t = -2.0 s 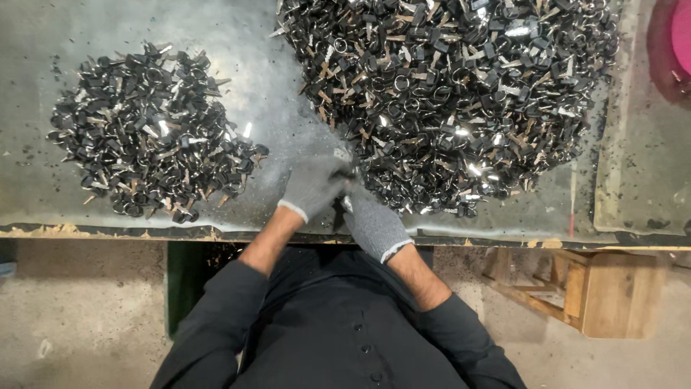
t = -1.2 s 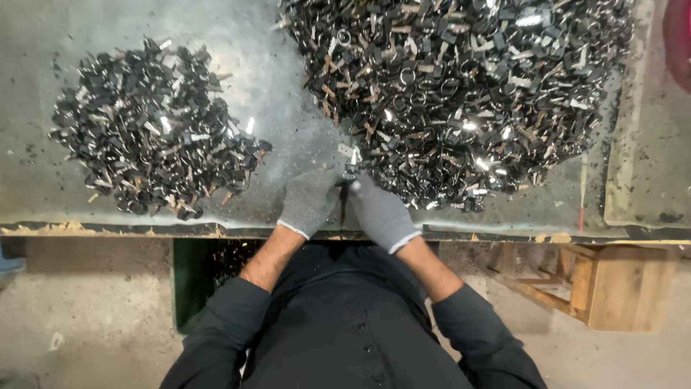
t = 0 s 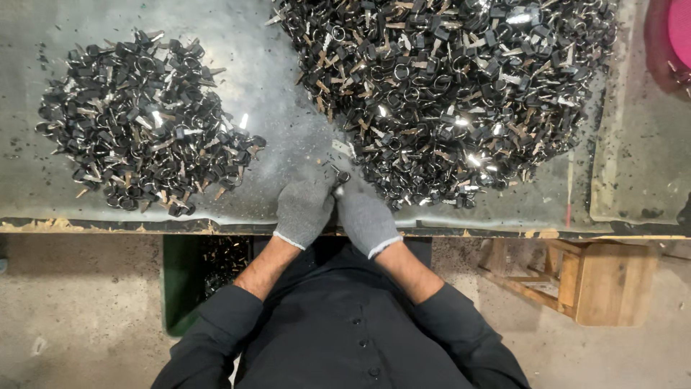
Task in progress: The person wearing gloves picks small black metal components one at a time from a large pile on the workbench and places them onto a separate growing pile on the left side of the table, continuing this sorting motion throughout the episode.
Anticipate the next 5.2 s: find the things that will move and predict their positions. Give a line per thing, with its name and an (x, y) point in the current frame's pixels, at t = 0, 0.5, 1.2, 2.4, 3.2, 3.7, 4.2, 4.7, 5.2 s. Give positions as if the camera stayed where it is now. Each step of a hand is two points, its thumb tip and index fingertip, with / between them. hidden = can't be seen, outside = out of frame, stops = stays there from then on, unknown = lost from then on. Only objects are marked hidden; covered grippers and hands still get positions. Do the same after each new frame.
black-headed key with ring: (340, 176) (342, 179) (337, 169) (337, 161) (335, 165) (333, 159) (333, 160) (322, 158) (328, 162)
left hand: (329, 195)/(332, 186) (338, 178)/(339, 155) (331, 174)/(331, 162) (320, 176)/(324, 167) (319, 182)/(330, 159) (315, 179)/(324, 161) (316, 184)/(323, 162) stops
right hand: (348, 203)/(356, 184) (340, 214)/(349, 198) (340, 199)/(345, 188) (341, 182)/(346, 176) (341, 187)/(347, 181) (341, 190)/(342, 174) (337, 191)/(342, 174) (338, 188)/(342, 169) (338, 178)/(349, 162)

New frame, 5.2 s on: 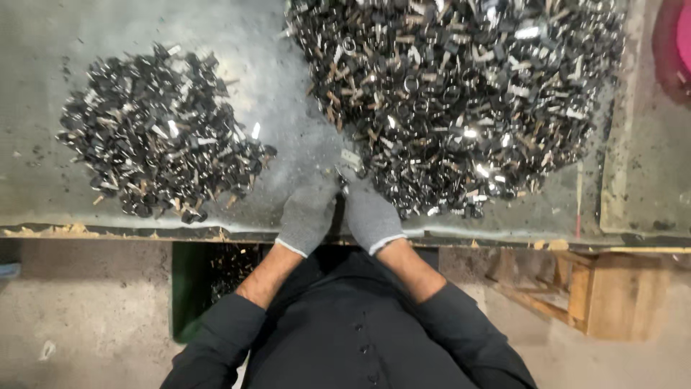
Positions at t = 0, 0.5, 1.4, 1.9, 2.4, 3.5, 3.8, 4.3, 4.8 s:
small hand cutter with worn handle: hidden (404, 220) (439, 194) (452, 179) (436, 179) (437, 177) (432, 178) (439, 176) (445, 170)
black-headed key with ring: hidden (401, 165) (431, 181) (442, 170) (433, 162) (435, 153) stops
left hand: (330, 196)/(335, 185) (405, 174)/(398, 165) (419, 189)/(423, 180) (433, 180)/(435, 169) (419, 180)/(424, 169) stops
right hand: (351, 194)/(361, 179) (402, 226)/(402, 198) (435, 198)/(443, 177) (450, 191)/(452, 179) (437, 186)/(439, 172) (437, 184)/(442, 154) (431, 188)/(437, 165) (437, 189)/(444, 152) (446, 183)/(449, 155)

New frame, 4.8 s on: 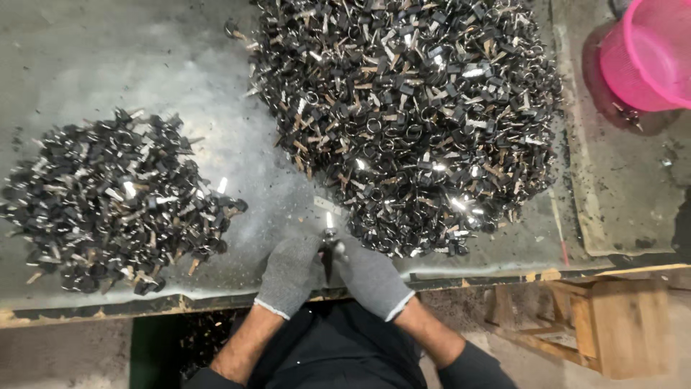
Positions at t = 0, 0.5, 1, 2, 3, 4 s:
black-headed key with ring: (329, 232) (331, 234) (331, 232) (329, 251) (328, 229) (329, 237)
left hand: (317, 257)/(318, 245) (318, 255)/(322, 242) (309, 259)/(318, 238) (320, 264)/(313, 267) (319, 255)/(318, 227) (316, 251)/(316, 241)
right hand: (341, 264)/(342, 233) (340, 254)/(343, 235) (329, 264)/(333, 250) (338, 266)/(343, 238) (341, 272)/(353, 236) (337, 263)/(346, 251)

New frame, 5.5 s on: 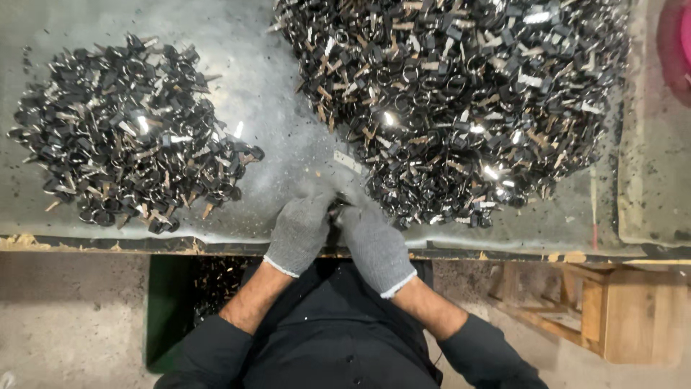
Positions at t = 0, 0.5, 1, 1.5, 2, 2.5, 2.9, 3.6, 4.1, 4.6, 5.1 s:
small hand cutter with worn handle: hidden (346, 207) (344, 219) (355, 211) (365, 218) (368, 240) (384, 231) (350, 208) (351, 202) stops
black-headed key with ring: (338, 204) (339, 195) (347, 203) (297, 180) (243, 154) stops
black-headed key with ring: hidden hidden hidden hidden (339, 200) (341, 246) (346, 231) (349, 185) (350, 183) (338, 190) (333, 180)
left hand: (324, 212)/(333, 195) (328, 212)/(327, 206) (331, 221)/(326, 222) (302, 177)/(295, 174) (334, 199)/(335, 181) (335, 255)/(344, 240) (329, 230)/(328, 218) (328, 208)/(329, 196) (328, 208)/(329, 193) (330, 208)/(332, 187) (326, 204)/(336, 188)
right hand: (352, 226)/(357, 217) (357, 223)/(357, 206) (348, 224)/(351, 208) (352, 218)/(362, 200) (354, 234)/(366, 194) (342, 255)/(350, 244) (353, 242)/(352, 231) (346, 217)/(355, 198) (357, 209)/(366, 204) (354, 211)/(360, 190) (347, 221)/(353, 201)

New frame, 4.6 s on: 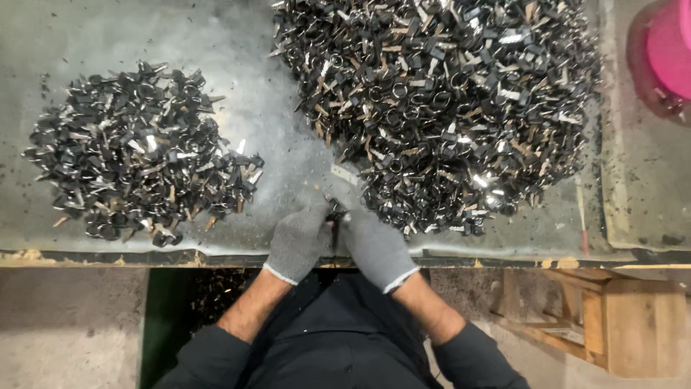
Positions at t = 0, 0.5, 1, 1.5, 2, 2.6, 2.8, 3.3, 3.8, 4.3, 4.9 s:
small hand cutter with worn handle: (347, 218) (347, 219) (347, 219) (347, 219) (363, 219) (345, 219) (342, 217) (352, 221) (348, 222) (344, 223) (347, 229)
black-headed key with ring: (336, 209) (331, 200) (329, 203) (329, 204) (342, 206) (328, 197) (329, 196) (334, 196) (336, 194) (333, 200) (340, 212)
left hand: (329, 225)/(330, 207) (325, 221)/(334, 207) (329, 228)/(326, 224) (334, 233)/(324, 230) (335, 215)/(336, 203) (328, 220)/(327, 209) (326, 218)/(328, 210) (329, 223)/(330, 210) (324, 220)/(332, 205) (326, 226)/(325, 216) (334, 221)/(325, 221)
right hand: (350, 227)/(355, 209) (344, 236)/(349, 219) (352, 240)/(355, 210) (341, 230)/(351, 212) (357, 240)/(365, 224) (342, 228)/(348, 199) (347, 225)/(355, 210) (349, 230)/(357, 214) (352, 233)/(352, 207) (349, 234)/(354, 208) (348, 239)/(359, 215)

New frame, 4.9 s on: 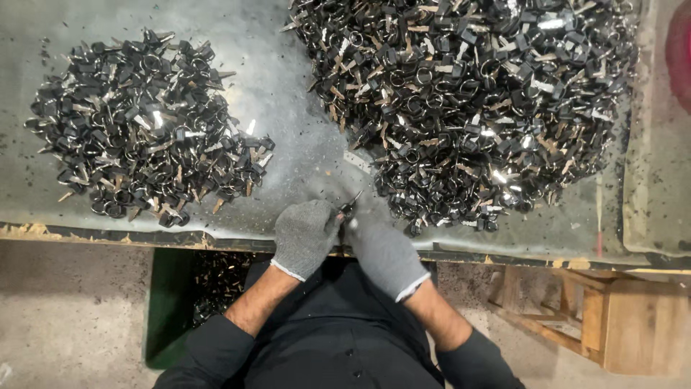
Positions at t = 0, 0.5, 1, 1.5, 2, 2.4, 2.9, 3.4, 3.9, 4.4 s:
small hand cutter with worn handle: (353, 224) (354, 214) (358, 218) (357, 222) (352, 200) (357, 203) (354, 205) (358, 217) (360, 221) (362, 225)
black-headed key with ring: hidden hidden (364, 150) (357, 175) (354, 190) (358, 188) (363, 186) (362, 195) (358, 197) (357, 188)
left hand: (342, 216)/(334, 217) (338, 218)/(330, 221) (358, 163)/(359, 145) (353, 187)/(355, 171) (341, 208)/(340, 199) (341, 206)/(343, 190) (339, 208)/(346, 192) (341, 215)/(335, 217) (371, 202)/(355, 182) (353, 203)/(354, 176)
right hand: (354, 232)/(365, 211) (354, 222)/(366, 203) (357, 229)/(365, 189) (357, 228)/(366, 198) (356, 207)/(366, 204) (366, 215)/(371, 202) (357, 216)/(368, 197) (360, 226)/(367, 212) (367, 242)/(369, 214) (356, 237)/(364, 212)

